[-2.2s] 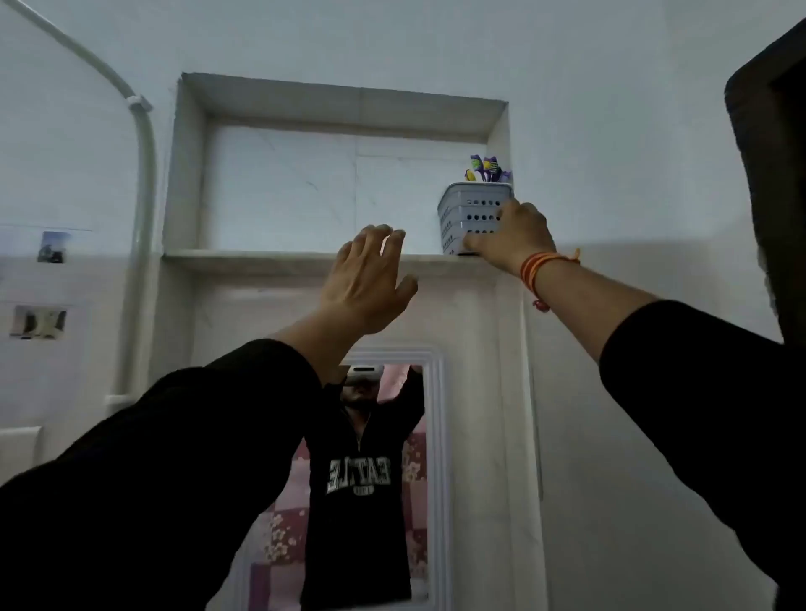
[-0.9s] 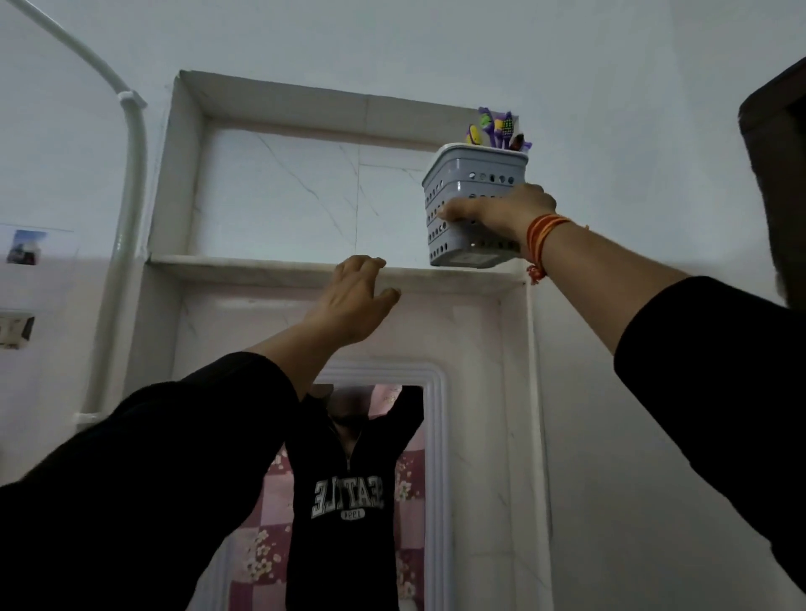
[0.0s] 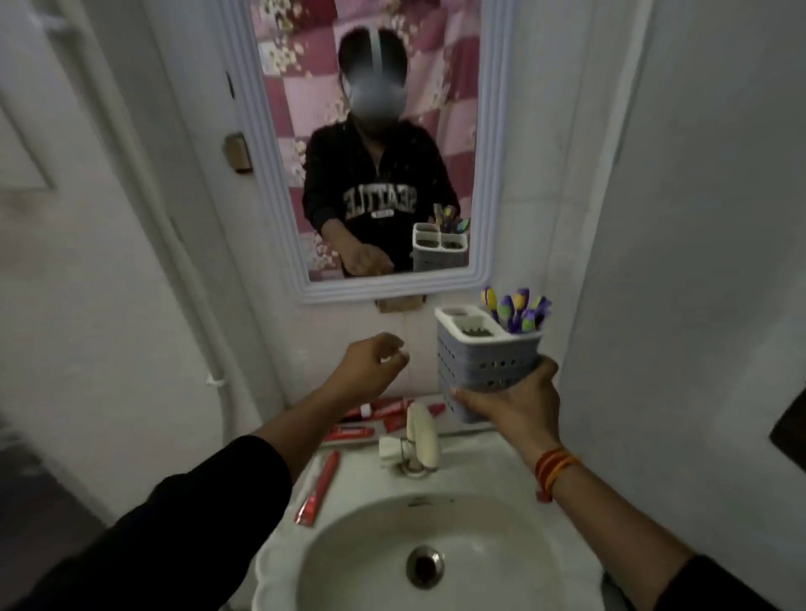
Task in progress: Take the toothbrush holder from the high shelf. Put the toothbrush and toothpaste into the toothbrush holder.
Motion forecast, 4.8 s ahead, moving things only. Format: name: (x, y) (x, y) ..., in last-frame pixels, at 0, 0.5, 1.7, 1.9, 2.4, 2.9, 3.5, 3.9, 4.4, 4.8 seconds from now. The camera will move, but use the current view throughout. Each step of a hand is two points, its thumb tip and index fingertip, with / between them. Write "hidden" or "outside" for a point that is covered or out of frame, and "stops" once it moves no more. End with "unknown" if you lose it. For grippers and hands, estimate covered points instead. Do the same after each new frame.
grey toothbrush holder: (486, 360) (476, 438) (472, 441) (471, 447) (474, 436) (473, 444) (474, 437) (473, 444) stops
small red toothpaste tube: (401, 420) (434, 405) (488, 422) (487, 428) (488, 417) (489, 423) hidden hidden hidden hidden
flattened red toothpaste tube: (388, 407) hidden (410, 403) (410, 404) (486, 375) (463, 398) (485, 420) stops
slim red toothpaste tube: (349, 433) (349, 433) (349, 433) (349, 433) (349, 433) (349, 433) (349, 433) (358, 431) (452, 403) (462, 456)
left hand: (406, 355)/(401, 347) (431, 409)/(429, 402) (408, 404)/(408, 395) (408, 404)/(414, 400) (484, 385)/(504, 360) (478, 392)/(491, 379) (440, 370)/(442, 368) (366, 416)/(366, 415) (448, 404)/(447, 394) (469, 392)/(458, 397)
right hand: (456, 388)/(521, 354) (453, 477)/(498, 438) (474, 485)/(485, 443) (478, 492)/(487, 455) (468, 479)/(484, 430) (469, 481)/(484, 442) (471, 479)/(482, 437) (469, 488)/(480, 455) (474, 489)/(485, 456) (474, 491)/(487, 452)

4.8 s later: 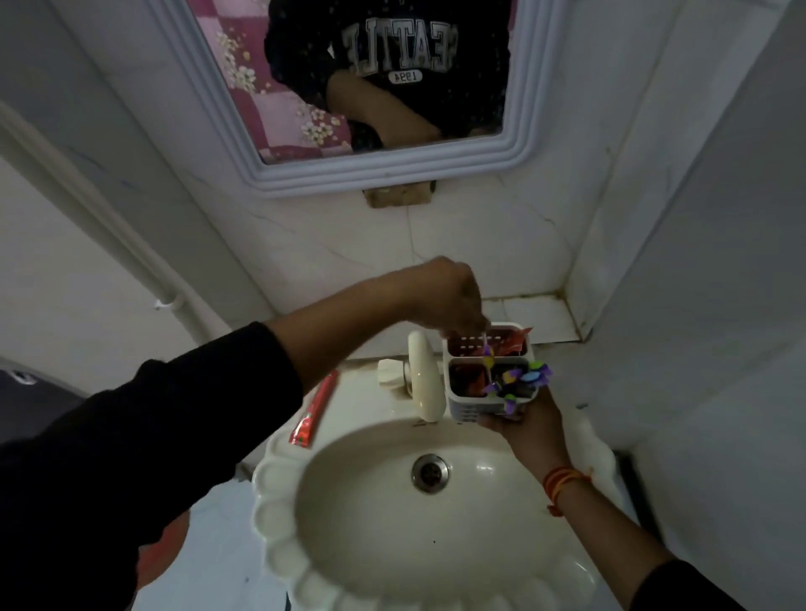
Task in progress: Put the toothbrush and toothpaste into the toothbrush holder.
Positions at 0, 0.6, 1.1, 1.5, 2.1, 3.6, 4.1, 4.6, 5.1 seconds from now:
slim red toothpaste tube: (474, 382) (458, 381) (456, 381) hidden hidden hidden hidden hidden hidden
long red toothpaste tube: (314, 409) (326, 387) (397, 314) (475, 376) (470, 381) stops
red toothpaste tube with white cap: (349, 326) (349, 326) (349, 326) (349, 326) (354, 326) (456, 349) (452, 343) (456, 345) (464, 335)
red toothpaste tube with red cap: (341, 310) (341, 310) (341, 310) (341, 310) (341, 310) (361, 325) (440, 303) (460, 331) (456, 347)
left hand: (487, 326)/(471, 328) (327, 414)/(321, 385) (394, 305)/(389, 288) (469, 334)/(474, 331) (358, 334)/(372, 308) (353, 328)/(353, 316) (457, 308)/(426, 297) (457, 319)/(451, 311) (479, 278)/(449, 309)

